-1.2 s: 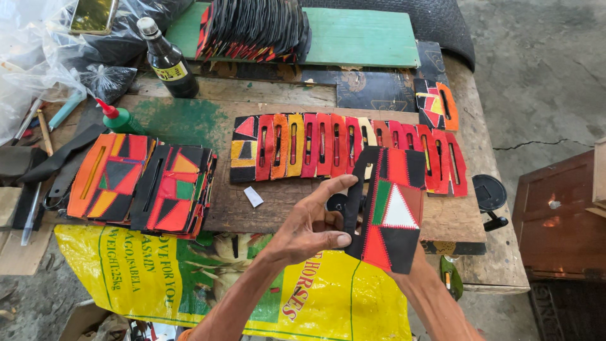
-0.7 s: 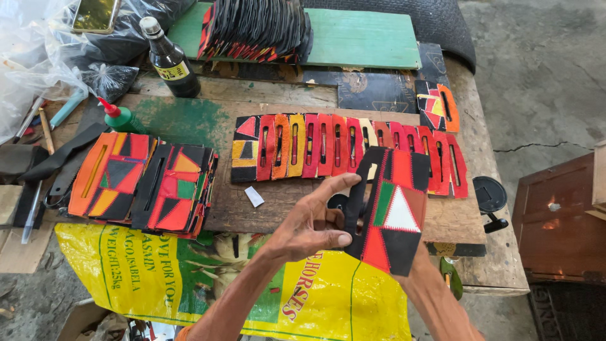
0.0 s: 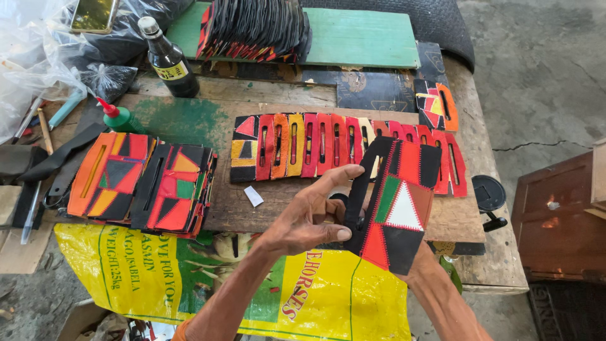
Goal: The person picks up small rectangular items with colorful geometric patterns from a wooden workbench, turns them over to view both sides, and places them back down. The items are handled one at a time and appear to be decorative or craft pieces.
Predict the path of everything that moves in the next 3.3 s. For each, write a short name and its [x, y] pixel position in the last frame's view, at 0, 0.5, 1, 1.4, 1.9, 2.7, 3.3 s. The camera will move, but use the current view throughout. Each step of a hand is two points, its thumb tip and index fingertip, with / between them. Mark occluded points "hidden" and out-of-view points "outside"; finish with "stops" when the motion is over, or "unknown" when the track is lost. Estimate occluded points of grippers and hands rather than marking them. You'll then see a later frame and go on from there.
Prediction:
black-edged patchwork leather panel with white triangle: [394, 206] [398, 208] [401, 214] [403, 218] [407, 217] [402, 248] [375, 260]
left hand: [351, 237]/[359, 171] [352, 241]/[364, 171] [347, 245]/[367, 175] [352, 247]/[372, 177] [350, 216]/[343, 189] [351, 218]/[351, 206] [355, 229]/[359, 201]
right hand: [372, 218]/[362, 210] [366, 217]/[359, 206] [374, 214]/[367, 204] [363, 226]/[360, 221] [374, 215]/[369, 204] [381, 216]/[377, 203] [384, 216]/[372, 208]

